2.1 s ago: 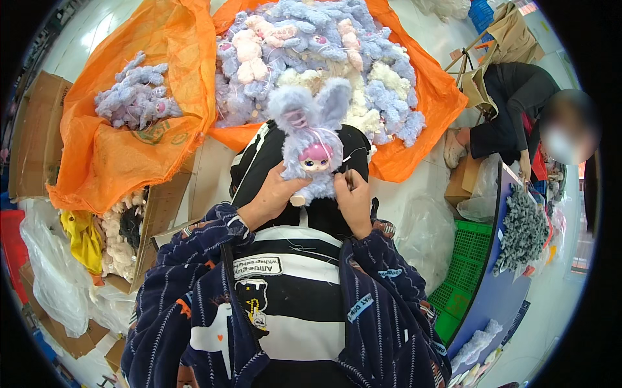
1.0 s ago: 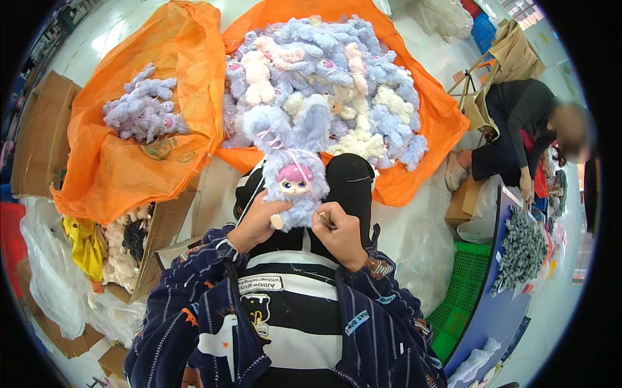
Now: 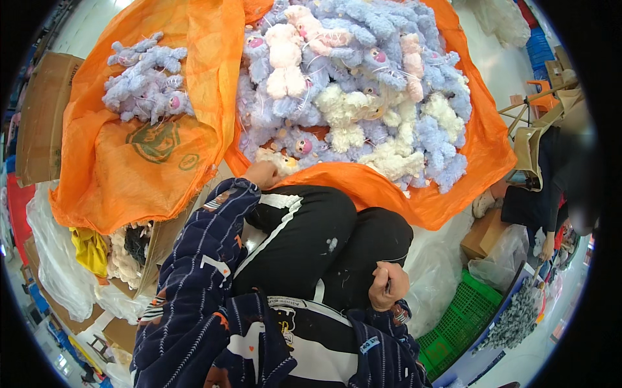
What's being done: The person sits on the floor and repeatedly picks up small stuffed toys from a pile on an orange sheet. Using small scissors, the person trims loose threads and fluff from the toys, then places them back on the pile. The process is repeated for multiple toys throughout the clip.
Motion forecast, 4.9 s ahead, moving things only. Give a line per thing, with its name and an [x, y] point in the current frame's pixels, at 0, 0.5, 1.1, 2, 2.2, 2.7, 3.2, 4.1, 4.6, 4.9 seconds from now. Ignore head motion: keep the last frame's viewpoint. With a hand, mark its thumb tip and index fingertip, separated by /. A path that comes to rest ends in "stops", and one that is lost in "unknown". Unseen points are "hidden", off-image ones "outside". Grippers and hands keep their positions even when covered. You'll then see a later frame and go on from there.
lavender plush bunny doll: [303, 146] [313, 143] [308, 150] [331, 293] [329, 305] [339, 311] [342, 310] [341, 303] [342, 301] [339, 298]
small thread scissors: hidden hidden hidden [386, 246] [385, 257] [387, 277] [397, 264] [368, 251] stops
left hand: [277, 179]/[273, 175] [299, 146]/[302, 134] [289, 154]/[288, 152] [306, 275]/[312, 234] [321, 289]/[328, 244] [333, 265]/[344, 244] [343, 254]/[344, 241] [361, 236]/[354, 230] [363, 237]/[356, 232] [349, 225]/[342, 223]
right hand: [378, 267]/[378, 265] [393, 275]/[389, 269] [385, 259]/[378, 259] [363, 245]/[361, 233] [364, 253]/[362, 251] [373, 272]/[377, 270] [382, 261]/[374, 258] [366, 258]/[368, 246] [359, 253]/[363, 243] [362, 252]/[366, 240]

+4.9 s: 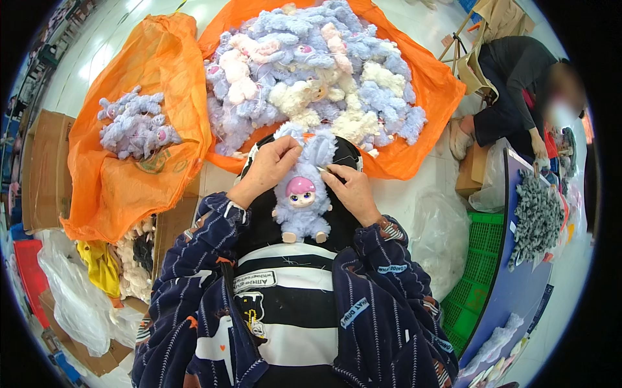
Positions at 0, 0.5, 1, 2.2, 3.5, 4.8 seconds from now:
lavender plush bunny doll: [301, 192] [302, 194] [305, 189] [321, 197] [304, 174] [292, 158]
small thread scissors: [328, 172] [323, 173] [338, 165] hidden [353, 181] [342, 202]
left hand: [301, 150]/[298, 154] [309, 152]/[307, 154] [279, 183]/[280, 176] [305, 178]/[305, 150] [305, 206]/[313, 189] [295, 193]/[288, 167]
right hand: [325, 175]/[328, 169] [319, 176]/[321, 172] [323, 163]/[332, 152] [341, 170]/[341, 157] [340, 185]/[342, 176] [329, 197]/[334, 200]

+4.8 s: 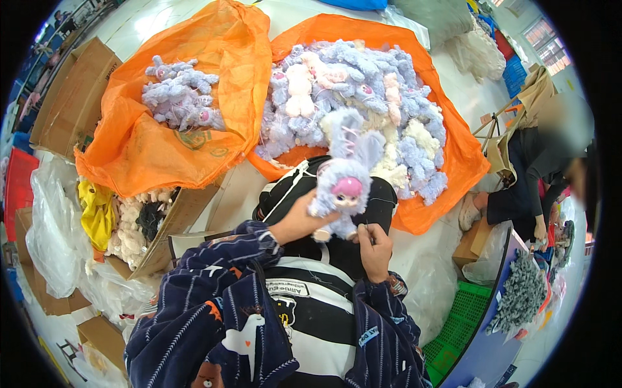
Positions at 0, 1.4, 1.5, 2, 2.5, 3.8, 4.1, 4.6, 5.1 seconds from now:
lavender plush bunny doll: hidden [332, 119] [347, 135] [369, 195] [349, 214] [344, 225] [347, 228] [349, 226] [348, 231]
small thread scissors: [370, 236] [384, 187] [382, 171] [404, 211] [384, 212] [387, 237] [387, 241] [373, 229] [360, 237]
left hand: [336, 215]/[335, 190] [319, 116]/[332, 110] [332, 133]/[349, 129] [351, 202]/[355, 190] [348, 190]/[354, 183] [333, 202]/[343, 195] [342, 218]/[350, 208] [339, 224]/[340, 206] [336, 233]/[341, 216]
right hand: [360, 228]/[363, 232] [365, 181]/[373, 172] [359, 168]/[370, 151] [380, 199]/[383, 190] [364, 206]/[365, 195] [359, 227]/[367, 213] [360, 231]/[370, 217] [366, 240]/[378, 220] [359, 245]/[366, 229]

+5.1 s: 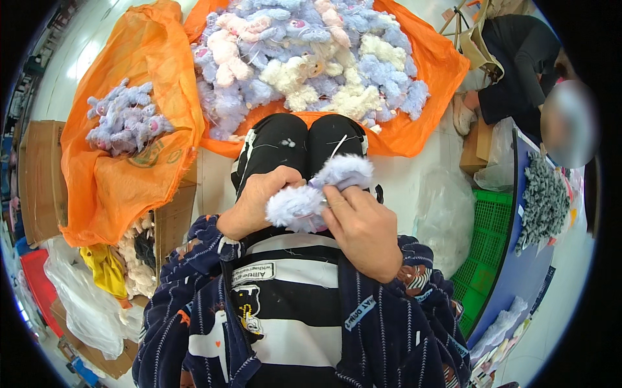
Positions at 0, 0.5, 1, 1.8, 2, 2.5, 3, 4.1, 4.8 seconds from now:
lavender plush bunny doll: [311, 197] [302, 195] [299, 194] [317, 224] [323, 224] [320, 218] [320, 215] [317, 165] [313, 160]
small thread scissors: [326, 201] hidden hidden [327, 225] [333, 226] [338, 223] hidden [351, 185] [343, 197]
left hand: [301, 203]/[298, 181] [292, 192]/[285, 179] [292, 193]/[281, 180] [305, 253]/[305, 244] [312, 226]/[312, 203] [304, 213]/[305, 209] [306, 222]/[306, 219] [298, 183]/[286, 157] [301, 213]/[303, 202]
right hand: [328, 211]/[329, 189] [319, 213]/[320, 190] [314, 218]/[318, 195] [334, 237]/[333, 216] [339, 239]/[335, 218] [342, 238]/[341, 217] [341, 234]/[332, 213] [339, 183]/[340, 180] [330, 197]/[341, 192]

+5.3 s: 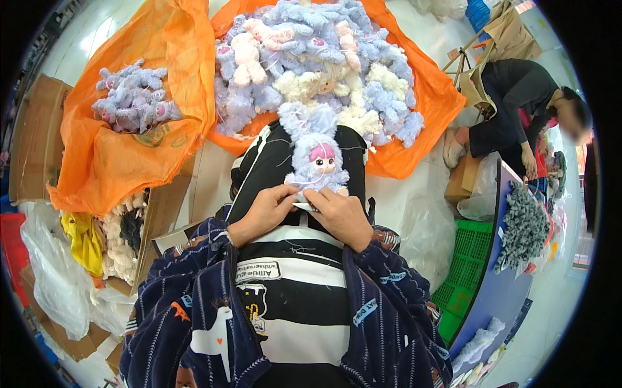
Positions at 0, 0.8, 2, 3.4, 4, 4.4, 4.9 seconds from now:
lavender plush bunny doll: [317, 157] [236, 103] hidden hidden hidden hidden hidden
lavender plush bunny doll: hidden hidden [304, 144] [330, 180] [317, 177] [326, 183] [323, 183]
small thread scissors: [306, 206] [334, 208] hidden hidden hidden hidden hidden
left hand: [295, 197]/[300, 195] [239, 142]/[244, 130] [284, 149]/[285, 146] [316, 159]/[322, 160] [311, 165]/[312, 153] [322, 176]/[328, 169] [320, 203]/[320, 177]
right hand: [313, 213]/[311, 196] [317, 203]/[323, 201] [339, 161]/[342, 164] [346, 151]/[342, 147] [332, 149]/[330, 144] [346, 152]/[341, 153] [328, 133]/[329, 125]

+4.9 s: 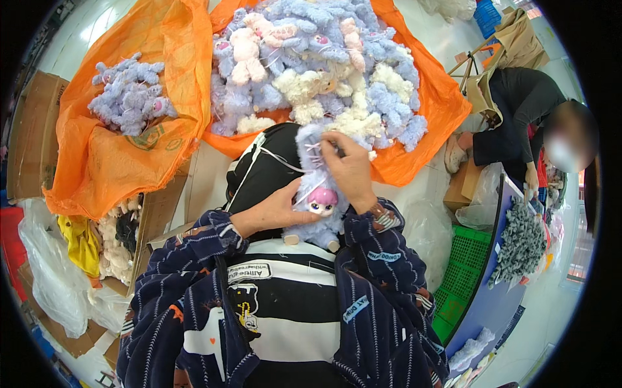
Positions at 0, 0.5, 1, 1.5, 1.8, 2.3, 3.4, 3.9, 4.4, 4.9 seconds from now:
lavender plush bunny doll: [320, 197] [330, 186] [316, 161] [328, 165] [326, 165] [318, 155] [307, 144] [281, 151] [253, 157] [114, 90]
small thread scissors: hidden [351, 220] [350, 218] [351, 216] [337, 229] [345, 207] [361, 196] [311, 211] [309, 199] [360, 173]
left hand: [317, 218]/[318, 189] [315, 209]/[320, 205] [304, 187]/[306, 180] [323, 196]/[327, 175] [323, 194]/[329, 177] [317, 188]/[310, 156] [314, 181]/[316, 164] [270, 153]/[276, 133] [224, 142]/[224, 130] [232, 118]/[230, 116]
right hand: [327, 145]/[329, 136] [340, 215]/[344, 217] [338, 207]/[340, 197] [343, 217]/[349, 212] [350, 220]/[349, 216] [340, 207]/[343, 199] [339, 194]/[349, 184] [308, 208]/[308, 200] [294, 204]/[300, 176] [349, 162]/[347, 160]

